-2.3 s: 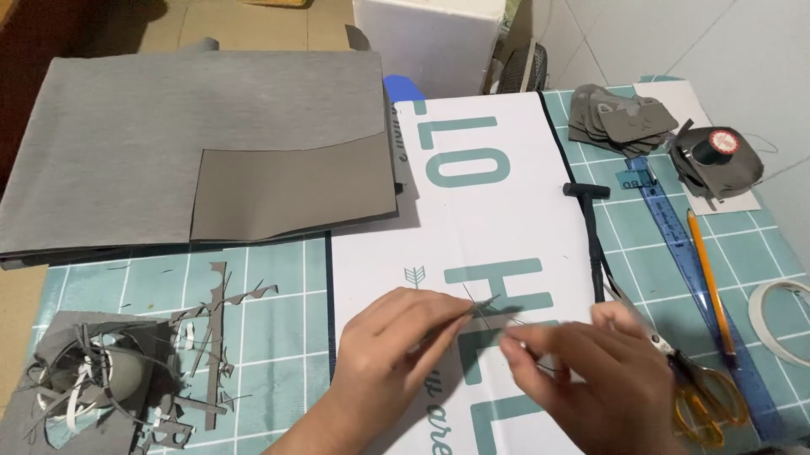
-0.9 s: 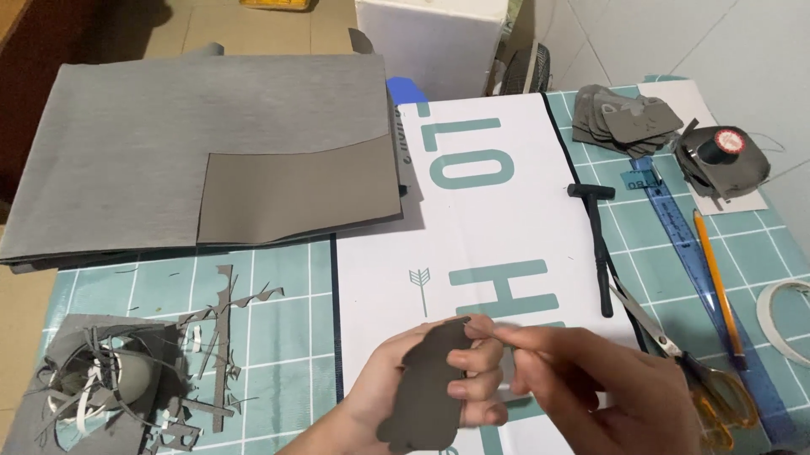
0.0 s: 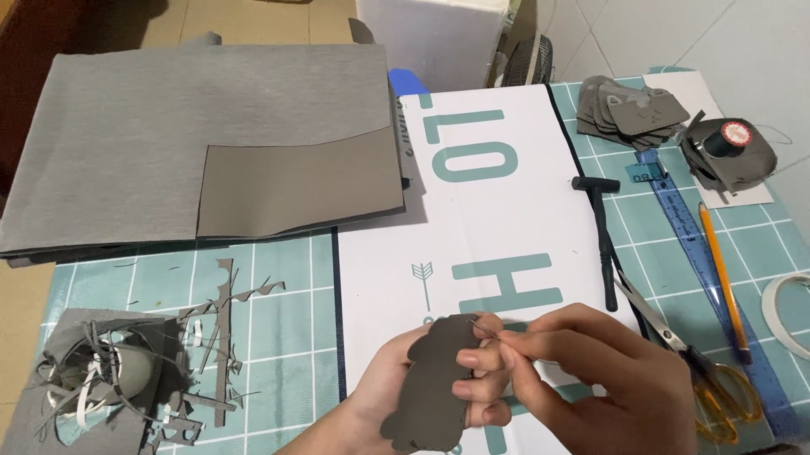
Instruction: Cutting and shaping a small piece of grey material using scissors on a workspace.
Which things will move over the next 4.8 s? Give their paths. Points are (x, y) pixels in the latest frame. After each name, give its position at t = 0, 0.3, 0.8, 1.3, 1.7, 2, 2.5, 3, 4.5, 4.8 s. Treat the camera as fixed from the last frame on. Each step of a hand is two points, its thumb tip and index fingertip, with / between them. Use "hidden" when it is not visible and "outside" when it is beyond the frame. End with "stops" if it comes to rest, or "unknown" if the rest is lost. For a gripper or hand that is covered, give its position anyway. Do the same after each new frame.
small grey scalloped leather piece: (433, 384) (433, 385) (432, 384) (432, 384) (436, 386) (443, 382) (475, 388) (473, 378) (473, 337) (475, 337)
sewing needle with dark thread: (486, 330) (488, 332) (486, 332) (487, 330) (493, 329) (494, 329) (499, 329) (497, 317) (477, 266) (478, 268)
left hand: (472, 332)/(476, 339) (475, 334)/(483, 336) (470, 329)/(485, 333) (474, 332)/(484, 334) (471, 312)/(474, 309) (464, 314)/(489, 310) (493, 348)/(499, 327) (484, 326)/(488, 309) (473, 274)/(462, 280) (470, 273)/(463, 281)
right hand: (514, 344)/(517, 358) (519, 346)/(519, 361) (518, 345)/(516, 357) (517, 344)/(512, 353) (523, 342)/(516, 348) (516, 341)/(516, 346) (518, 351)/(510, 342) (525, 343)/(511, 323) (500, 270)/(496, 273) (493, 268)/(499, 264)

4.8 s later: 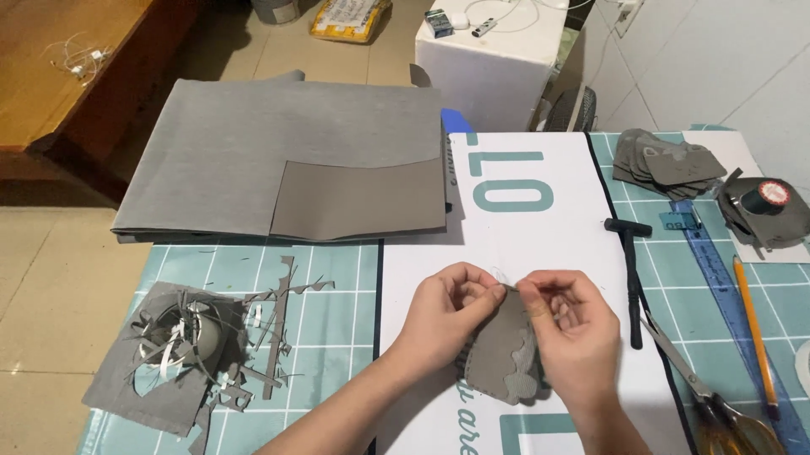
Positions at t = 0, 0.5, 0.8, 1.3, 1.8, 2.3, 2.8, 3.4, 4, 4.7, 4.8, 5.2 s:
small grey scalloped leather piece: (502, 346) (492, 365) (489, 373) (486, 347) (485, 307) (512, 330) (496, 337) (514, 338) (516, 338) (516, 315) (512, 310) (520, 317)
sewing needle with dark thread: (510, 286) (516, 301) (508, 313) (566, 298) (733, 364) (529, 323) (506, 326) (527, 308) (525, 304) (525, 303) (523, 304) (532, 295)
left hand: (503, 289)/(495, 296) (507, 303)/(507, 318) (499, 313)/(493, 317) (493, 291)/(487, 296) (477, 276)/(469, 278) (492, 279)/(507, 275) (500, 287)/(503, 300) (508, 297)/(507, 292) (507, 296)/(509, 291) (510, 308)/(517, 304) (502, 300)/(509, 296) (519, 317)/(531, 313)
right hand: (524, 287)/(529, 284) (525, 303)/(537, 308) (544, 318)/(526, 327) (566, 303)/(586, 313) (742, 372)/(753, 373) (545, 340)/(525, 339) (524, 346)/(504, 333) (539, 319)/(542, 311) (537, 315)/(539, 314) (531, 327)/(537, 313) (529, 333)/(530, 319) (539, 333)/(538, 321)

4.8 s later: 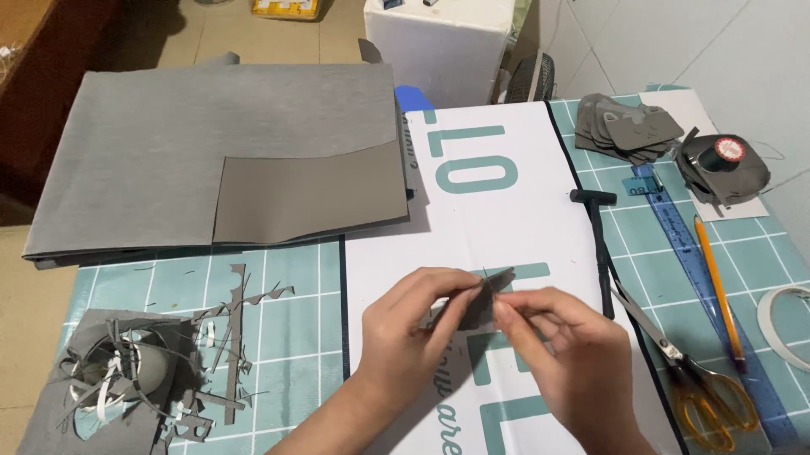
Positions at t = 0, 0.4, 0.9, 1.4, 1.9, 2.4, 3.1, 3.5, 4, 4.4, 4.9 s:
small grey scalloped leather piece: (480, 301) (489, 308) (510, 326) (505, 342) (513, 379) (515, 376) (510, 364) (513, 369) (435, 361) stops
sewing needle with dark thread: (492, 291) (501, 280) (517, 294) (522, 289) (627, 256) (695, 241) (641, 255) (554, 283) (483, 317) stops
left hand: (468, 291)/(475, 287) (487, 308)/(500, 302) (498, 318)/(510, 318) (498, 331)/(515, 348) (510, 331)/(508, 330) (505, 322)/(500, 333) (500, 317)/(503, 298) (498, 313)/(511, 318) (474, 302)/(466, 319) stops
right hand: (500, 320)/(500, 305) (511, 318)/(508, 306) (526, 291)/(516, 290) (520, 307)/(536, 314) (610, 270)/(637, 255) (645, 270)/(689, 246) (634, 259)/(632, 256) (564, 306)/(548, 286) (503, 338)/(495, 327) (509, 335)/(496, 319) (504, 330)/(490, 318)

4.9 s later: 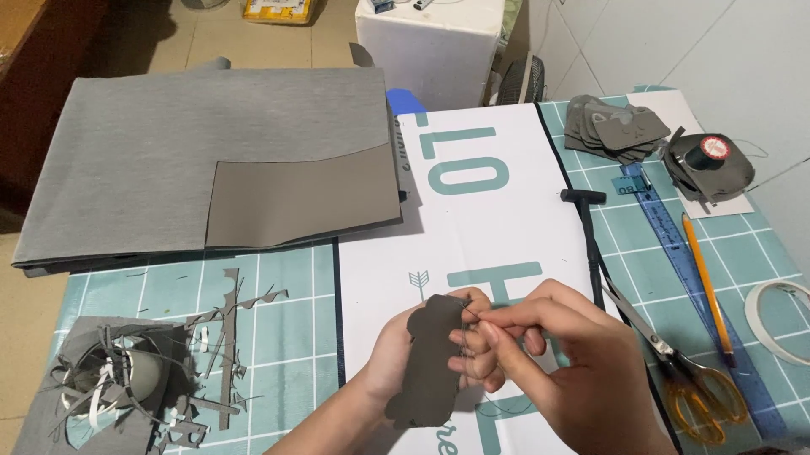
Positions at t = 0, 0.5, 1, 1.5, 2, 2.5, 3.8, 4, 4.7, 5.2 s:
small grey scalloped leather piece: (430, 361) (430, 362) (432, 362) (440, 359) (485, 368) (474, 342) (453, 361) (455, 378) stops
sewing needle with dark thread: (473, 313) (476, 317) (476, 316) (481, 309) (499, 311) (501, 294) (491, 295) (492, 313) stops
left hand: (465, 302)/(461, 319) (467, 307)/(464, 327) (469, 314)/(466, 325) (463, 281)/(497, 298) (488, 325)/(510, 286) (482, 308)/(489, 258) (470, 302)/(484, 264) (482, 323)/(490, 276) (478, 314)/(489, 265) (482, 320)/(495, 277)
right hand: (492, 329)/(479, 317) (494, 334)/(484, 322) (494, 332)/(484, 322) (501, 332)/(495, 323) (518, 328)/(506, 322) (509, 312)/(503, 299) (511, 331)/(496, 307) (507, 319)/(501, 324) (509, 336)/(497, 322) (500, 333)/(495, 330)

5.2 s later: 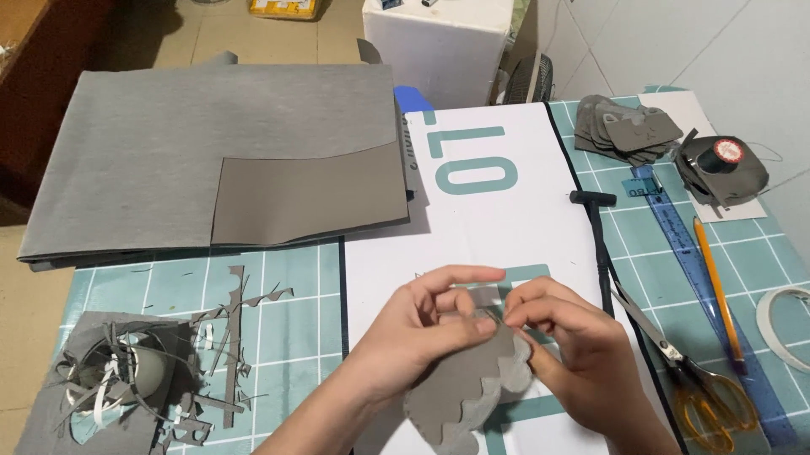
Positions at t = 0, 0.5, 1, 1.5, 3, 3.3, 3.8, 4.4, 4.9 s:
small grey scalloped leather piece: (466, 379) (484, 361) (485, 372) (485, 371) (486, 326) (495, 339) (494, 348) (494, 341) (494, 337)
sewing needle with dark thread: (502, 315) (508, 317) (543, 289) (511, 323) (600, 339) (523, 306) (510, 304) stops
left hand: (493, 323)/(507, 279) (498, 319)/(500, 278) (499, 321)/(506, 291) (499, 324)/(505, 291) (474, 286)/(484, 275) (484, 296)/(494, 291) (484, 300)/(483, 292) (488, 306)/(489, 301) (490, 321)/(497, 317)
right hand: (510, 336)/(506, 333) (509, 324)/(512, 322) (522, 297)/(529, 300) (531, 311)/(517, 324) (620, 330)/(609, 346) (541, 317)/(541, 312) (531, 320)/(529, 312) (523, 318)/(522, 311) (517, 318)/(522, 311)

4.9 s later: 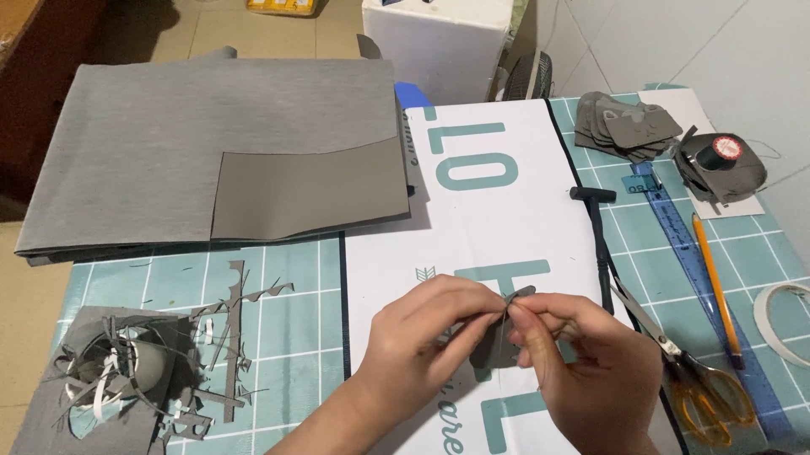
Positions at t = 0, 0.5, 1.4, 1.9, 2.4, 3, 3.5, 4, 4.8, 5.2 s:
small grey scalloped leather piece: (496, 329) (489, 303) (486, 299) (490, 299) (498, 324) (508, 385) (512, 391) (522, 387) (431, 364) (432, 363)
sewing needle with dark thread: (509, 301) (501, 298) (500, 300) (498, 273) (514, 298) (671, 252) (734, 246) (639, 264) (479, 318) (479, 316)
left hand: (491, 313)/(498, 309) (478, 296)/(486, 290) (477, 291)/(484, 283) (481, 294)/(496, 295) (494, 311)/(502, 316) (514, 330)/(520, 324) (520, 337)/(525, 328) (520, 340)/(547, 337) (476, 305)/(482, 312) (478, 309)/(475, 312)
right hand: (517, 311)/(522, 304) (514, 322)/(504, 322) (514, 324)/(508, 320) (528, 301)/(527, 294) (518, 298)/(527, 297) (639, 287)/(668, 251) (702, 234)/(720, 242) (639, 279)/(635, 275) (494, 338)/(500, 331) (487, 339)/(496, 335)

